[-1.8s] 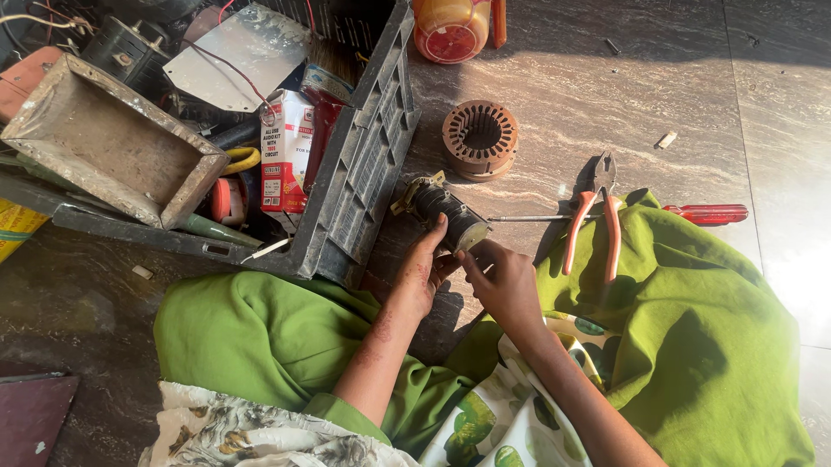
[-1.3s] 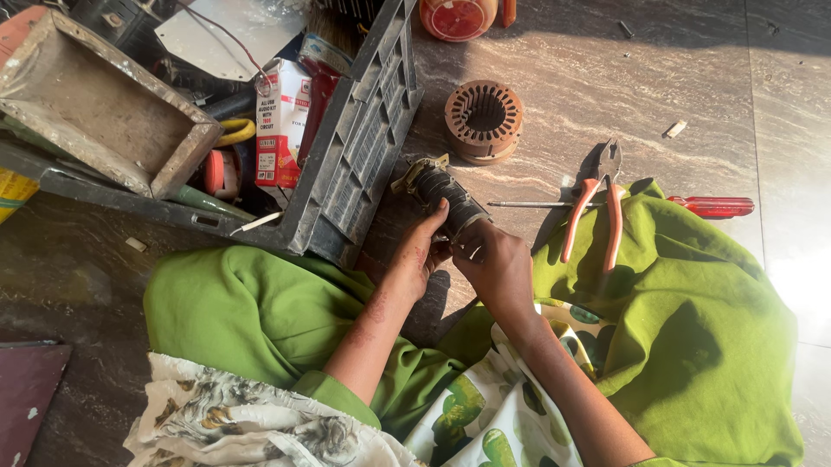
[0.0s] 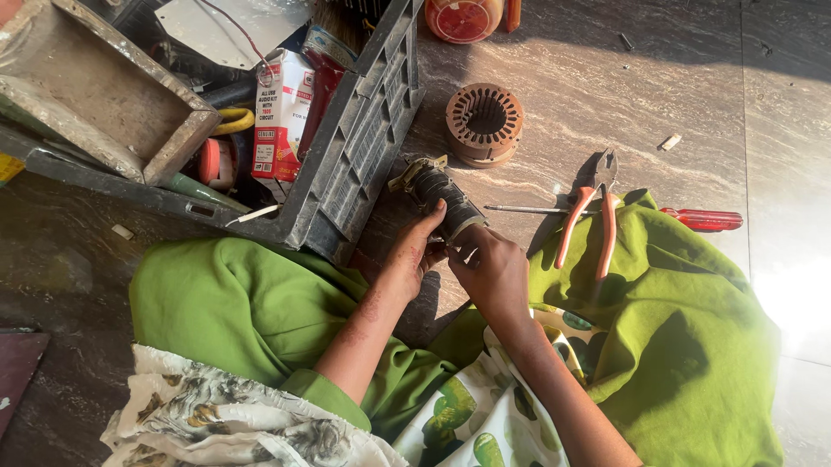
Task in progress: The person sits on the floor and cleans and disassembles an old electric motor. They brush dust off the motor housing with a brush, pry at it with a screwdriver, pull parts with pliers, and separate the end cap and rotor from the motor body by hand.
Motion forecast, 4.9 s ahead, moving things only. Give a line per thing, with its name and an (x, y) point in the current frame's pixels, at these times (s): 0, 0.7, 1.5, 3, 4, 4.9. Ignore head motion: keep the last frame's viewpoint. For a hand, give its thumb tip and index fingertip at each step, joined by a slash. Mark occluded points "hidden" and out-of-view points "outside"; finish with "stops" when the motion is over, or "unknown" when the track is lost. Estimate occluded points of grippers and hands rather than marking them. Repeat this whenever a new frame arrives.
black cylindrical motor body: (444, 200) (443, 200) (442, 201) (437, 207) (441, 204) (463, 221)
round metal end plate: (469, 230) (470, 231) (467, 226) (451, 231) (459, 228) (481, 234)
left hand: (445, 200)/(449, 215) (445, 196)/(451, 215) (445, 194)/(448, 217) (428, 196)/(435, 203) (437, 191)/(454, 208) (463, 263)/(456, 188)
right hand: (452, 252)/(460, 243) (449, 247)/(460, 243) (450, 251)/(469, 238) (500, 238)/(511, 231) (452, 250)/(456, 203) (458, 255)/(485, 204)

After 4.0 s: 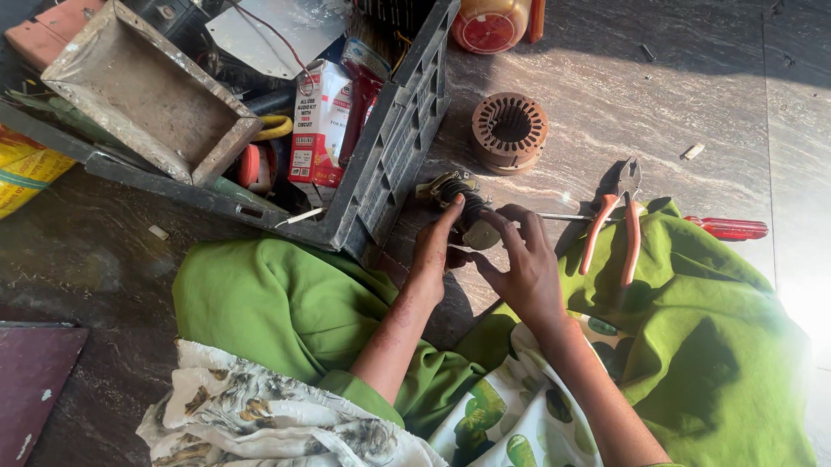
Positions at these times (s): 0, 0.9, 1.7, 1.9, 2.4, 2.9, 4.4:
black cylindrical motor body: (465, 210) (487, 227) (482, 238) (484, 231) (475, 226) (474, 220) (492, 232)
round metal end plate: (482, 233) (505, 240) (491, 240) (501, 234) (512, 236) (554, 217) hidden
black round end cap: hidden hidden hidden hidden (479, 221) (479, 213) (503, 226)
left hand: (460, 197)/(476, 214) (484, 268)/(479, 194) (492, 269)/(493, 198) (496, 263)/(489, 198) (487, 255)/(472, 180) (492, 240)/(477, 179) (503, 254)/(488, 191)
right hand: (475, 255)/(482, 209) (482, 260)/(509, 210) (481, 263)/(503, 208) (487, 258)/(512, 207) (531, 238)/(537, 221) (575, 237)/(572, 216) (482, 249)/(524, 198)

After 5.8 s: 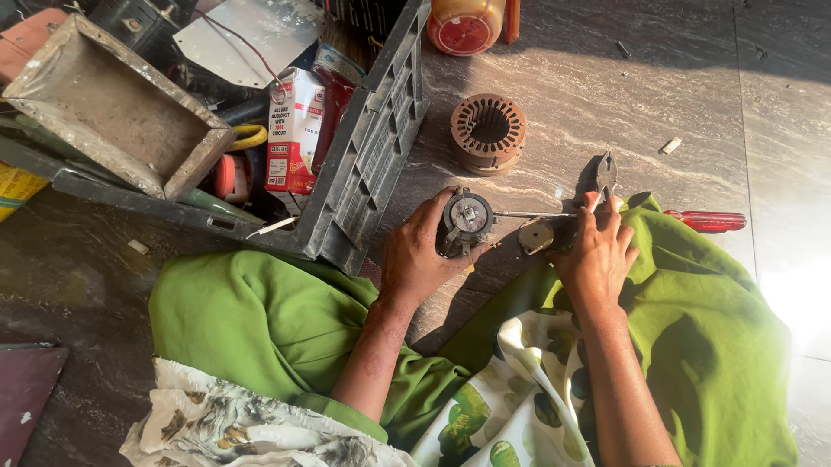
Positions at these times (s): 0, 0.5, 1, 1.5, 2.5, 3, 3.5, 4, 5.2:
black cylindrical motor body: (466, 221) (473, 231) (479, 236) (478, 233) (473, 233) (473, 231) (484, 236) stops
left hand: (483, 246)/(451, 189) (487, 254)/(462, 193) (466, 254)/(461, 201) (483, 265)/(462, 201) (485, 267)/(459, 199) (482, 265)/(460, 197) (475, 256)/(470, 202) (481, 257)/(465, 202) (475, 269)/(465, 203)
right hand: (553, 252)/(587, 200) (455, 254)/(492, 198) (460, 257)/(494, 208) (480, 264)/(493, 203) (487, 264)/(490, 206) (475, 268)/(490, 203) (461, 259)/(491, 208) (458, 262)/(491, 205) (475, 275)/(486, 209)

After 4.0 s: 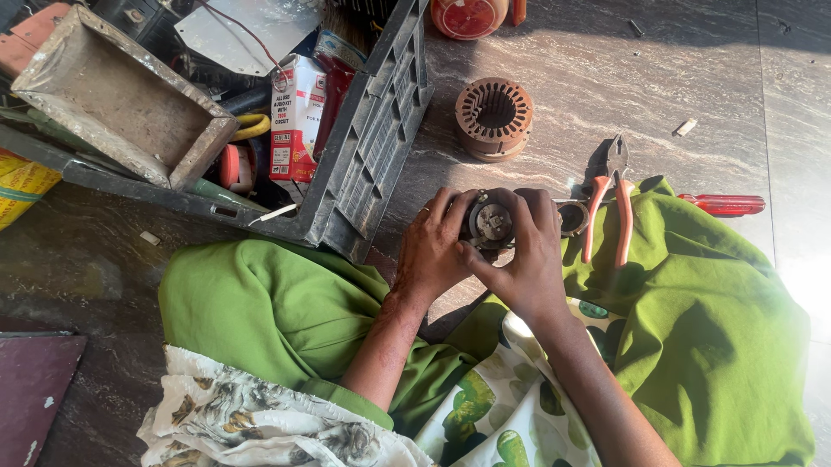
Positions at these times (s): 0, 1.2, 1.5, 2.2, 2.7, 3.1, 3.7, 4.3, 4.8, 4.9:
right hand: (464, 250)/(497, 192) (481, 264)/(492, 196) (470, 263)/(488, 188) (467, 262)/(486, 193) (465, 255)/(496, 197) (463, 252)/(489, 194) (466, 261)/(487, 194) (465, 253)/(488, 195) stops

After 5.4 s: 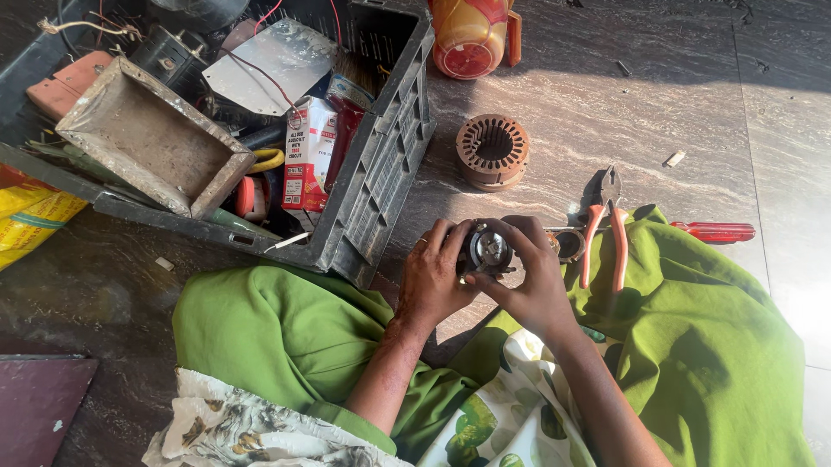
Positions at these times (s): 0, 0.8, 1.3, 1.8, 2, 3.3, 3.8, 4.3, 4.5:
black cylindrical motor body: (484, 250) (485, 252) (488, 254) (487, 253) (485, 252) (483, 253) (479, 252) (471, 244) (468, 242)
right hand: (471, 281)/(486, 222) (486, 265)/(492, 224) (487, 275)/(494, 226) (480, 291)/(491, 222) (481, 291)/(490, 221) (485, 286)/(489, 227) (478, 287)/(482, 225) (571, 244)/(577, 211) (559, 266)/(565, 224)

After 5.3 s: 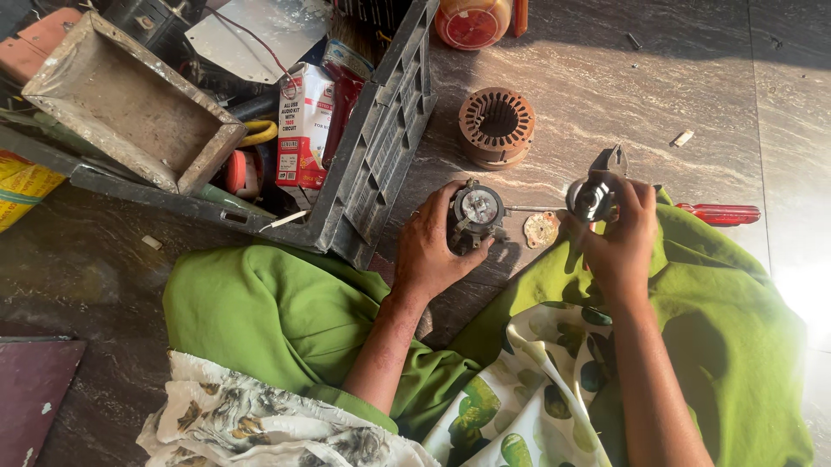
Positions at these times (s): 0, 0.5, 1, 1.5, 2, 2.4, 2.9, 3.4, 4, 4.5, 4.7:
black cylindrical motor body: (475, 214) (479, 228) (480, 232) (477, 230) (472, 226) (473, 228) (478, 232) (479, 232) (480, 228) stops
black round end cap: (590, 200) (510, 221) (496, 223) (493, 220) (486, 215) (486, 220) (494, 225) (495, 225) (497, 221) (491, 208) (494, 209)
left hand: (489, 238)/(461, 182) (491, 256)/(478, 195) (493, 249)/(475, 192) (491, 251)/(472, 192) (492, 247)/(465, 189) (488, 249)/(467, 193) (491, 254)/(475, 196) (490, 254)/(473, 195) (495, 250)/(474, 196) (492, 238)/(465, 186) (502, 239)/(469, 187)
right hand: (564, 219)/(594, 181) (485, 248)/(525, 189) (482, 254)/(516, 190) (474, 255)/(490, 214) (493, 242)/(510, 194) (471, 253)/(506, 192) (474, 252)/(512, 202) (472, 250)/(517, 209) (477, 248)/(518, 206) (468, 248)/(517, 188) (488, 238)/(519, 192)

